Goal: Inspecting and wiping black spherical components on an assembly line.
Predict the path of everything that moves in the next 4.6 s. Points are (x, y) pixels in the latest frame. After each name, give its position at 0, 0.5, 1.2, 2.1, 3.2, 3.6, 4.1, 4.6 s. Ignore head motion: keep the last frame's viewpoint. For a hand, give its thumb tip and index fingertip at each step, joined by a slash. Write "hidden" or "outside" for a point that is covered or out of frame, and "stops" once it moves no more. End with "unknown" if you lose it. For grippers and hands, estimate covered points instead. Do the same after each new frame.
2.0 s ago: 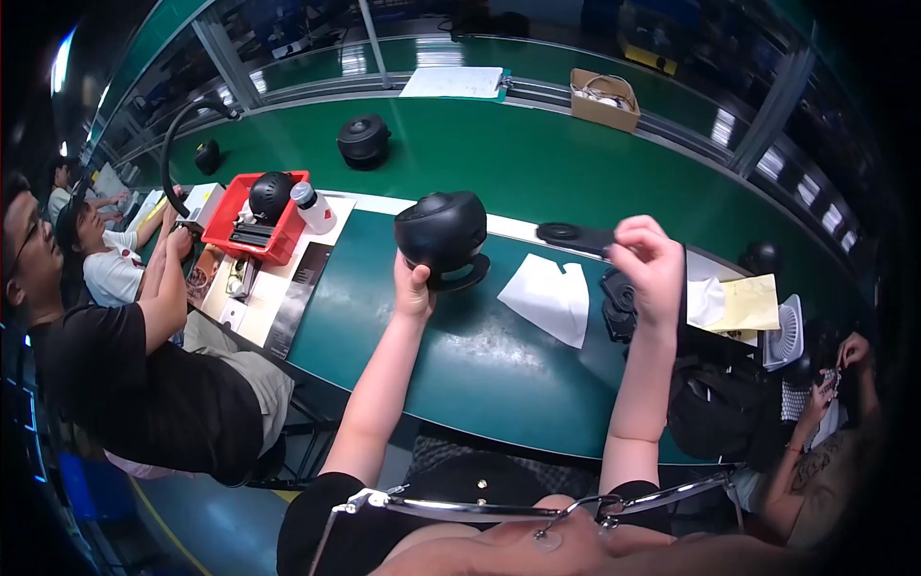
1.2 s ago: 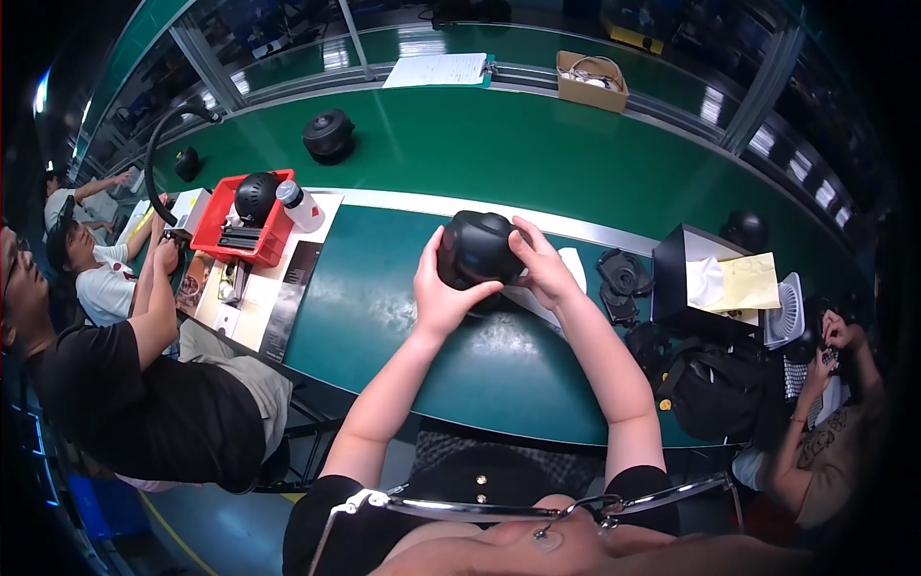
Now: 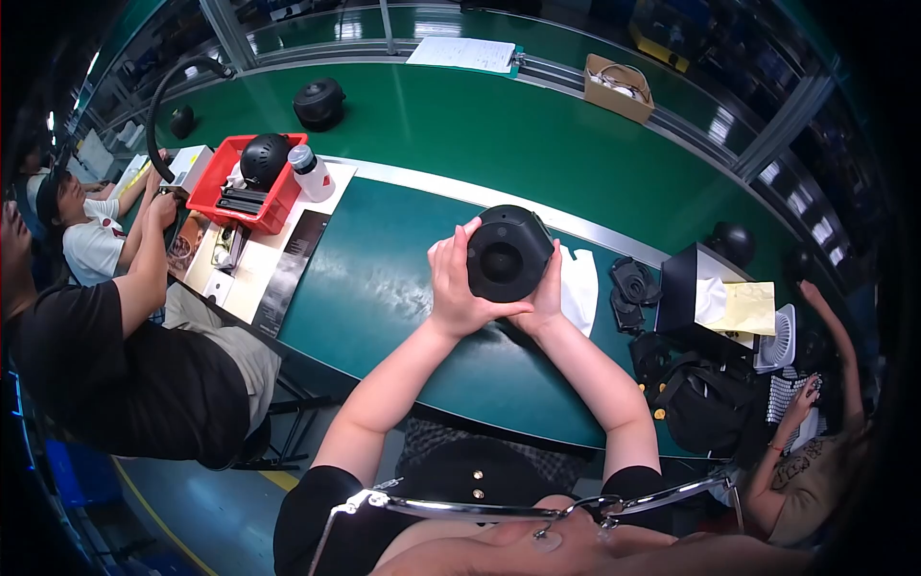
black spherical projector with stand: (508, 253) (510, 255) (559, 270) (575, 275) (558, 249) (560, 136) (545, 141) (533, 131)
black spherical projector with stand: (730, 243) (730, 243) (730, 243) (730, 243) (730, 243) (730, 243) (730, 243) (574, 254)
left hand: (532, 305)/(458, 223) (529, 311)/(452, 219) (493, 261)/(492, 246) (481, 245)/(490, 238) (511, 274)/(518, 266) (506, 250)/(507, 247) (520, 264)/(522, 261) (476, 226)/(521, 249)
right hand: (563, 240)/(503, 228) (566, 239)/(507, 226) (546, 301)/(584, 232) (547, 288)/(582, 233) (601, 228)/(546, 218) (564, 130)/(587, 122) (541, 143)/(575, 112) (565, 272)/(573, 201)

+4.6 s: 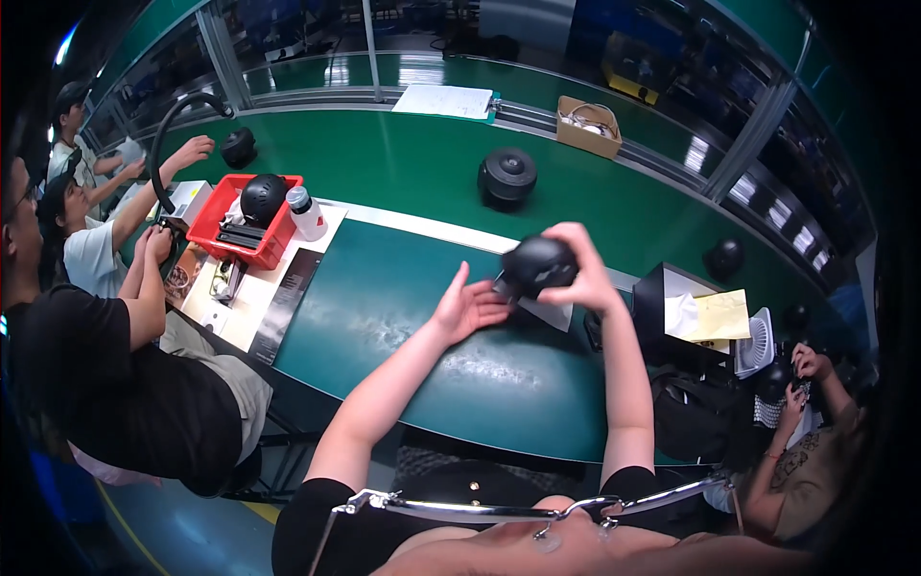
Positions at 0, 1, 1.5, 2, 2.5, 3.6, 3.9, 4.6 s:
black spherical projector with stand: (540, 268) (452, 258) (481, 267) (524, 266) (526, 271) (512, 268) (525, 267) (526, 272)
white wiping cloth: (548, 308) (548, 308) (548, 308) (548, 308) (548, 308) (543, 248) (543, 267) (526, 262)
left hand: (462, 262)/(504, 283) (392, 263)/(422, 243) (410, 256)/(464, 248) (480, 299)/(466, 246) (480, 296)/(465, 246) (475, 300)/(468, 267) (477, 298)/(468, 267) (481, 305)/(471, 272)
right hand: (544, 299)/(548, 235) (589, 285)/(592, 276) (525, 286)/(530, 255) (542, 262)/(528, 255) (541, 264)/(524, 256) (493, 288)/(486, 263) (512, 315)/(499, 301) (491, 301)/(479, 290)

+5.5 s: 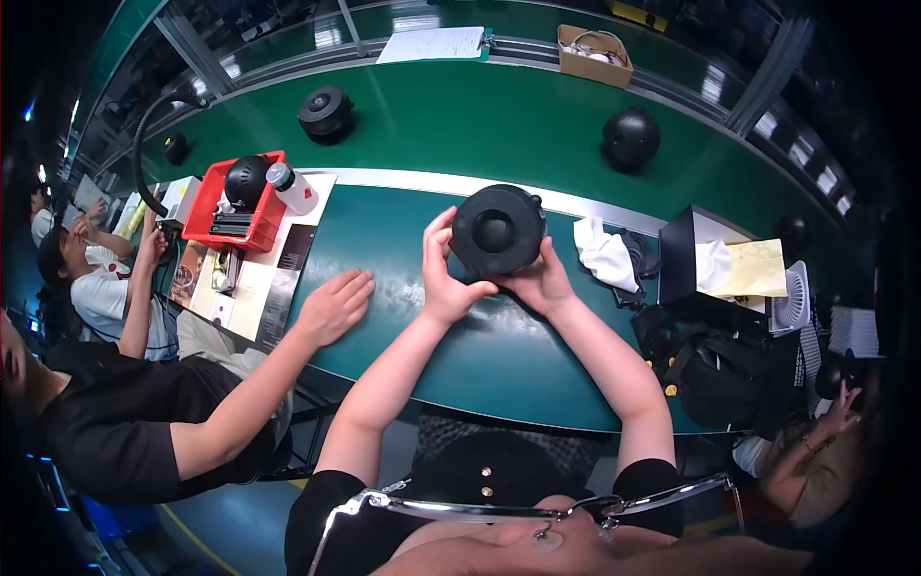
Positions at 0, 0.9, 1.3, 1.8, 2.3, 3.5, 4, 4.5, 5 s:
black spherical projector with stand: (498, 232) (464, 111) (315, 119) stops
black spherical projector with stand: (629, 140) (629, 140) (629, 140) (476, 247) (457, 237) (504, 217) (505, 219) (505, 221) (486, 232)
left hand: (499, 280)/(462, 227) (463, 228)/(455, 211) unknown
right hand: (548, 236)/(506, 222) (477, 143)/(487, 92) (547, 121)/(559, 85) (502, 283)/(494, 215) (487, 243)/(505, 214) (533, 213)/(518, 202) (538, 219)/(520, 195) (543, 214)/(510, 206) (540, 210)/(483, 236)

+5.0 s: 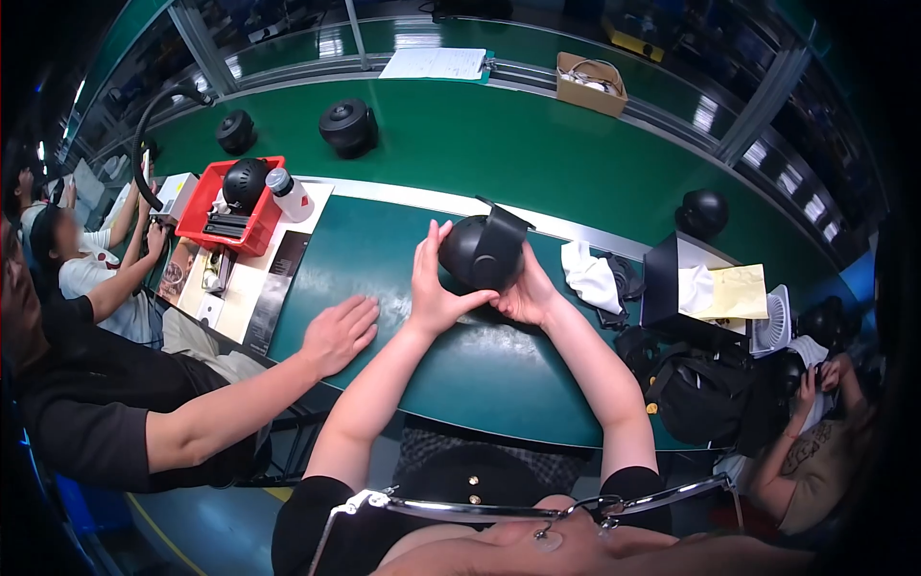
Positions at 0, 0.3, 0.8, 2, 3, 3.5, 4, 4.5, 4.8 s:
black spherical projector with stand: (482, 251) (480, 252) (474, 260) (505, 277) (488, 265) (500, 127) (446, 132) stops
black spherical projector with stand: (701, 213) (701, 213) (701, 213) (701, 213) (701, 213) (701, 213) (701, 213) (469, 285) (467, 254)
white wiping cloth: (590, 275) (590, 275) (582, 270) (509, 277) (557, 320) stops
left hand: (496, 296)/(437, 219) (494, 292)/(452, 222) (481, 285)/(460, 246) (491, 301)/(483, 264) (486, 290)/(456, 253) (486, 260)/(439, 216) (482, 255)/(453, 219) (436, 232)/(484, 242) (411, 238)/(457, 231)
right hand: (532, 233)/(475, 256) (526, 235)/(476, 275) (576, 282)/(575, 253) (502, 302)/(494, 293) (526, 271)/(503, 247) (509, 161)/(524, 105) (590, 177)/(591, 141) (499, 311)/(500, 245) (485, 265)/(512, 220)

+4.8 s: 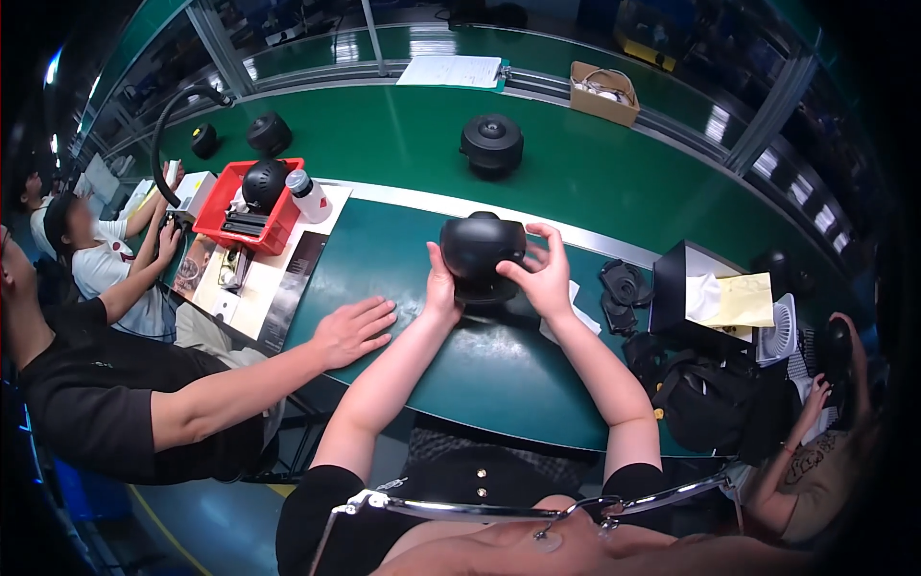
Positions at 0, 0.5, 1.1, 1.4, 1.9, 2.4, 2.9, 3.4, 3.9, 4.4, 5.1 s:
black spherical projector with stand: (482, 253) (427, 230) (481, 249) (522, 246) (509, 249) (513, 251) (505, 260) (508, 257) (504, 257) (518, 264) (548, 260)
white wiping cloth: (570, 318) (570, 318) (570, 318) (570, 318) (570, 318) (559, 291) (509, 252) (559, 234) (556, 294) (585, 288) (585, 288)
left hand: (426, 242)/(470, 236) (380, 239)/(411, 217) (418, 241)/(471, 237) (483, 293)/(460, 225) (501, 297)/(485, 247) (502, 299)/(490, 255) (501, 301)/(491, 255) (502, 295)/(493, 249) (502, 291)/(491, 246) (510, 306)/(496, 259) (483, 282)/(504, 258)
right hand: (497, 269)/(525, 226) (603, 251)/(607, 245) (519, 282)/(540, 210) (534, 252)/(531, 223) (545, 251)/(536, 228) (567, 280)/(564, 272) (500, 269)/(494, 260) (569, 243)/(561, 237) (568, 295)/(556, 290) (550, 272)/(551, 247) (544, 309)/(581, 232)

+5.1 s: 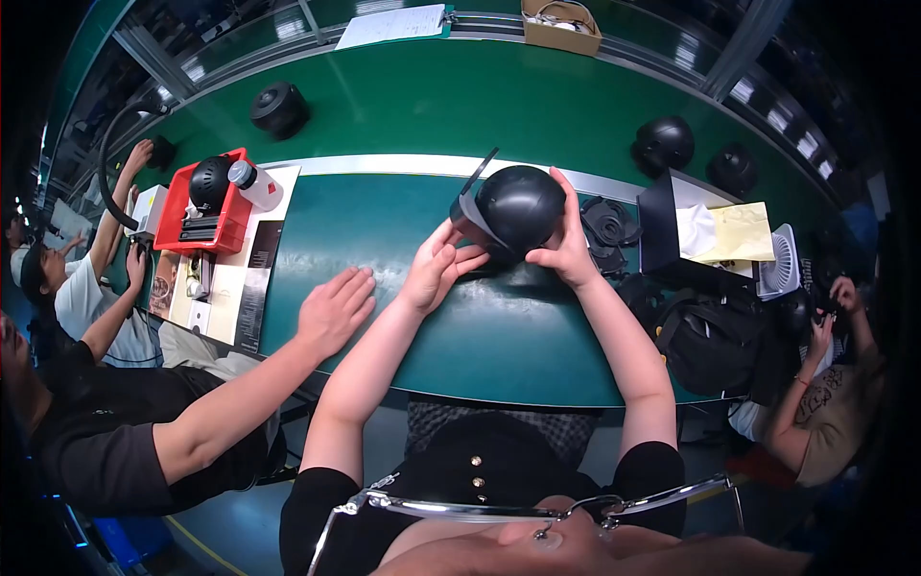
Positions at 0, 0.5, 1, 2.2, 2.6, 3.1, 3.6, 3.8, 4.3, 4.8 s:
black spherical projector with stand: (515, 210) (504, 225) (508, 229) (505, 208) (481, 233) (403, 190) (400, 93) (384, 90) stops
black spherical projector with stand: (663, 147) (663, 147) (663, 147) (663, 147) (663, 147) (663, 147) (663, 147) (663, 147) (439, 242) (421, 206)
left hand: (448, 242)/(471, 211) (464, 242)/(455, 212) (457, 240)/(455, 213) (466, 247)/(453, 223) (487, 270)/(457, 207) (459, 229)/(391, 178) (462, 221)/(435, 187) (469, 218)/(448, 187) (417, 201)/(468, 203) (407, 227)/(421, 192)
right hand: (522, 262)/(553, 171) (496, 258)/(528, 183) (479, 267)/(540, 186) (504, 248)/(542, 161) (509, 262)/(521, 179) (469, 201)/(481, 119) (454, 105)/(467, 56) (519, 130)/(521, 79) (489, 265)/(481, 187) (475, 213)/(493, 185)

